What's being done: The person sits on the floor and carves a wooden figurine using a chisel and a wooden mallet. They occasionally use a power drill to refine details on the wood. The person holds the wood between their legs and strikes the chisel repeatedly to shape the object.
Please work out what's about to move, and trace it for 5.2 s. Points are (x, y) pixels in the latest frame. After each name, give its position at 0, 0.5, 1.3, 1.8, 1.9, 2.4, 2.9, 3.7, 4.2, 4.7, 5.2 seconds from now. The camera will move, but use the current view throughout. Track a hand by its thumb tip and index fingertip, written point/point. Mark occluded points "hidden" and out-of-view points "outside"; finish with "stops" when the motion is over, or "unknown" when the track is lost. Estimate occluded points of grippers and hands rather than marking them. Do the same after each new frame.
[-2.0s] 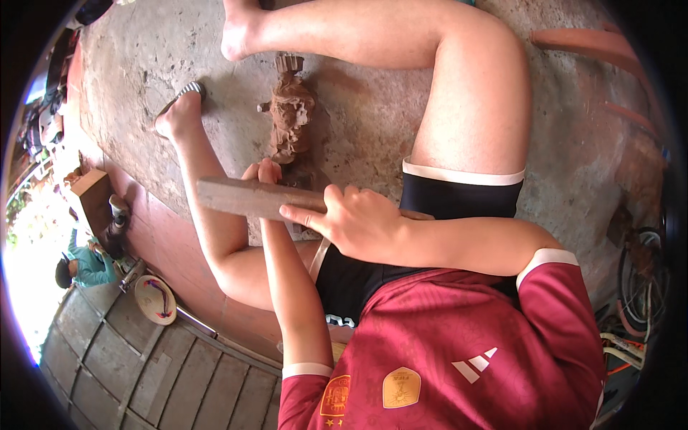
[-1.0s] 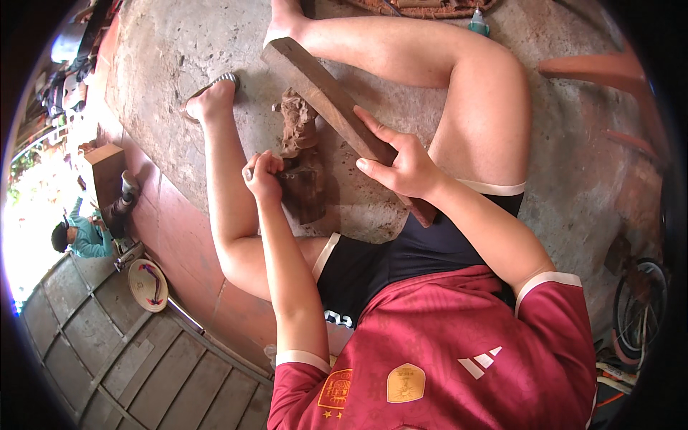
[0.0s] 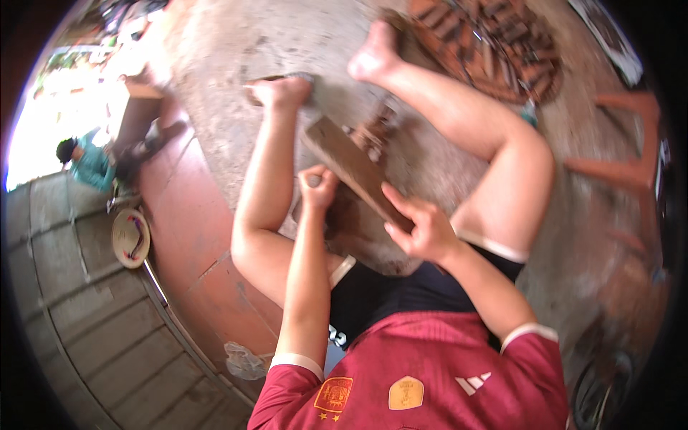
long wooden mallet bar: (371, 185) (355, 202) (352, 204) (361, 199) (359, 198) (362, 203) (372, 197) (403, 177) (407, 175) (417, 175) (417, 174)
wooden-handled chisel: (314, 181) (323, 176) (335, 169) (336, 168) (335, 168) (336, 168) (334, 169) (333, 171) (333, 171) (341, 177) (348, 181)
carved wooden figurine: (355, 167) (355, 167) (355, 167) (355, 167) (355, 167) (355, 167) (355, 167) (343, 168) (344, 167) (357, 169) (369, 166)
left hand: (330, 168)/(327, 180) (356, 165)/(346, 157) (354, 164)/(340, 153) (355, 163)/(335, 156) (354, 162)/(336, 154) (350, 163)/(337, 159) (346, 164)/(346, 170) (345, 165)/(341, 174) (345, 165)/(343, 173) (328, 160)/(330, 164) (333, 163)/(332, 173)
right hand: (393, 225)/(386, 183) (393, 232)/(375, 198) (388, 233)/(372, 199) (393, 229)/(379, 194) (392, 229)/(379, 193) (390, 229)/(378, 193) (391, 222)/(386, 182) (397, 190)/(425, 152) (401, 184)/(428, 152) (409, 187)/(432, 156) (408, 183)/(432, 155)

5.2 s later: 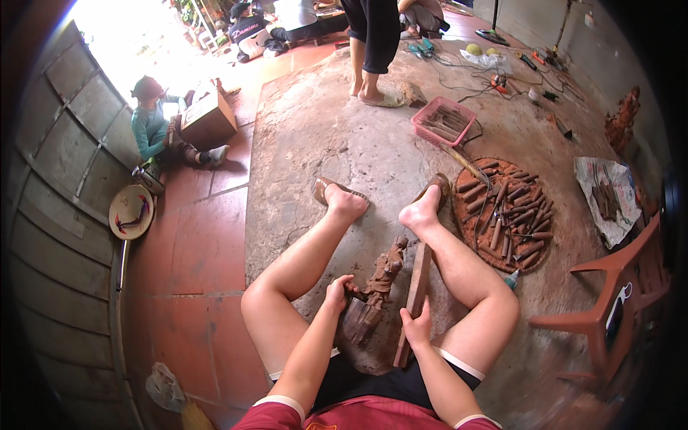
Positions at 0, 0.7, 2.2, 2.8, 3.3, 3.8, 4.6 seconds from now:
long wooden mallet bar: (414, 303) (407, 303) (409, 312) (409, 312) (404, 308) (413, 310) (382, 309)
wooden-handled chisel: (355, 292) hidden (339, 280) (347, 284) (355, 289) (358, 289) hidden
left hand: (350, 274)/(346, 281) (357, 275)/(353, 284) (357, 276)/(348, 286) (362, 278)/(355, 285) (368, 285)/(359, 289) (372, 281)/(366, 295) (378, 289)/(373, 285)
right hand: (403, 310)/(427, 295) (389, 320)/(414, 300) (575, 332)/(577, 338) (397, 334)/(410, 330) (387, 325)/(410, 316) (402, 316)/(409, 316) (388, 339)/(391, 304)

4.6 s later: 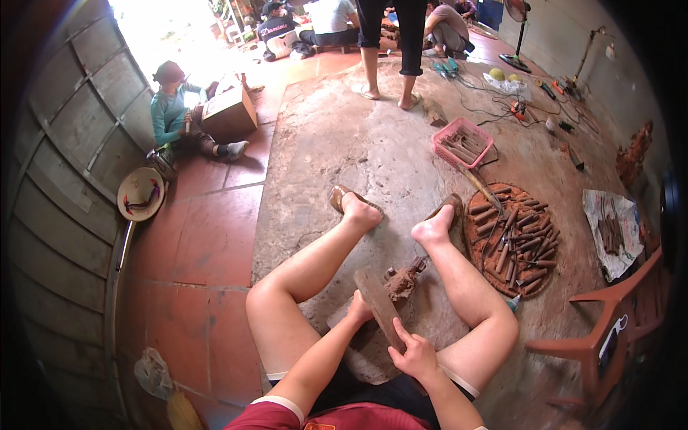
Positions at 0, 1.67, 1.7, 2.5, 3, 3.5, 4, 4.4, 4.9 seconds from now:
long wooden mallet bar: (389, 320) (392, 307) (396, 308) (395, 310) (416, 303) (417, 322) (419, 323) (417, 321) (413, 323)
wooden-handled chisel: hidden (368, 297) (373, 298) (369, 298) (366, 300) (340, 279) (344, 289) stops
carved wooden figurine: (385, 296) (385, 296) (385, 296) (385, 296) (385, 296) (377, 296) (374, 295) stops
left hand: (384, 300)/(380, 296) (384, 298)/(381, 296) (385, 299)/(382, 298) (380, 299)/(376, 298) (381, 291)/(372, 304) (358, 276)/(350, 288) (344, 269)/(335, 278) (337, 267)/(342, 283) (340, 281)/(337, 288)
right hand: (392, 350)/(398, 316) (394, 343)/(404, 311) (394, 343)/(405, 311) (396, 340)/(404, 308) (412, 335)/(428, 302) (410, 337)/(427, 312) (411, 333)/(427, 312) (409, 330)/(425, 309) (405, 333)/(420, 311)

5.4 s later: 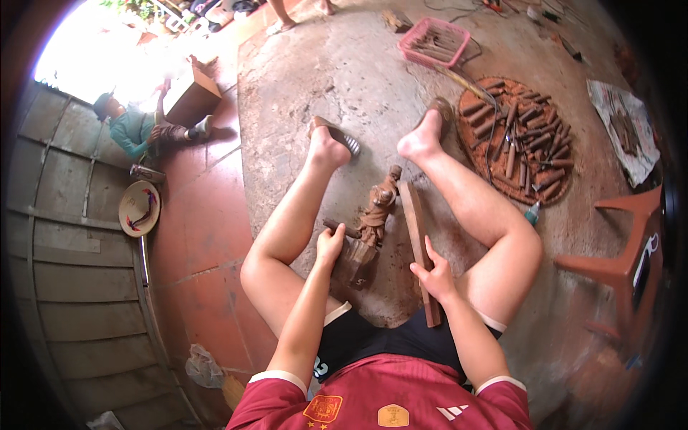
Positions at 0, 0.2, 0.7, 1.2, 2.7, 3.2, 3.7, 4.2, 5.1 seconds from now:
long wooden mallet bar: (419, 253) (422, 252) (430, 246) (422, 248) (396, 271) (396, 268) (405, 261) (413, 260) (414, 258)
wooden-handled chisel: (343, 229) (347, 227) (372, 224) (371, 225) hidden hidden (374, 225) stops
carved wooden figurine: (371, 228) (371, 228) (387, 224) stops
left hand: (342, 224)/(339, 234) (344, 222)/(343, 230) (383, 214)/(380, 225) (387, 226)/(379, 227) (390, 224)/(385, 225) (390, 229)/(385, 222) (384, 225)/(383, 225) (383, 219)/(380, 224) (380, 217)/(376, 225)
right hand: (413, 266)/(427, 235) (414, 267)/(427, 238) (422, 264)/(438, 232) (417, 273)/(431, 238) (400, 293)/(405, 255) (396, 293)/(407, 255) (400, 288)/(413, 252) (406, 276)/(419, 247) (405, 270)/(421, 244)

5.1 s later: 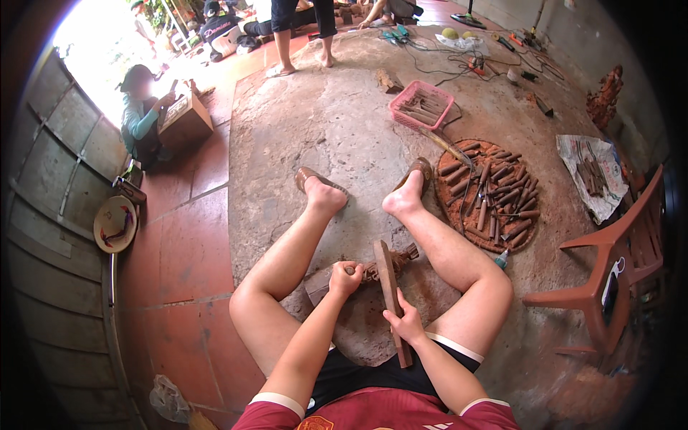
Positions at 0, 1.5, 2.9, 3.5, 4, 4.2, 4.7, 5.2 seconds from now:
long wooden mallet bar: (392, 303) (391, 302) (406, 297) (401, 298) (393, 297) stops
wooden-handled chisel: (350, 270) (351, 270) (329, 253) (323, 251) (336, 269) (333, 272) (352, 270) (352, 269)
left hand: (361, 265)/(355, 273) (362, 266)/(356, 273) (345, 251)/(345, 259) (339, 249)/(339, 257) (352, 264)/(346, 275) (342, 267)/(335, 266) (362, 265)/(357, 271) (363, 264)/(356, 271)
right hand: (385, 313)/(398, 290) (382, 313)/(397, 285) (398, 303)/(400, 305) (393, 301)/(396, 302) (387, 302)/(388, 302) (386, 300)/(385, 304) (393, 296)/(387, 307) (388, 318)/(389, 303)

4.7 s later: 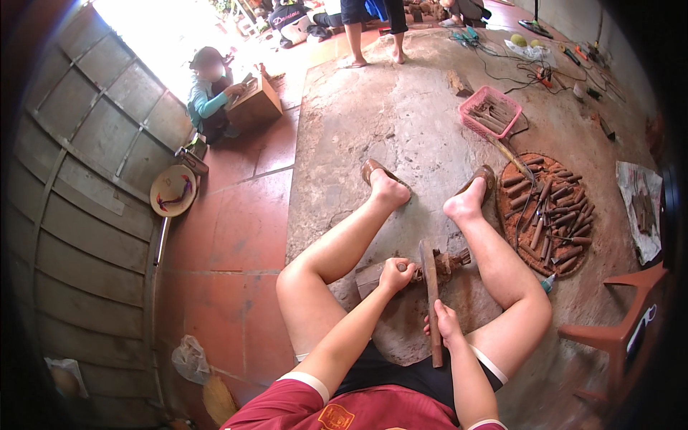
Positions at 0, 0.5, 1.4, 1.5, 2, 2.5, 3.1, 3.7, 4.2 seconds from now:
right hand: (437, 299)/(429, 309) (427, 320)/(431, 306) (427, 321)/(426, 310) (427, 322)/(427, 311) (425, 316)/(432, 312) stops

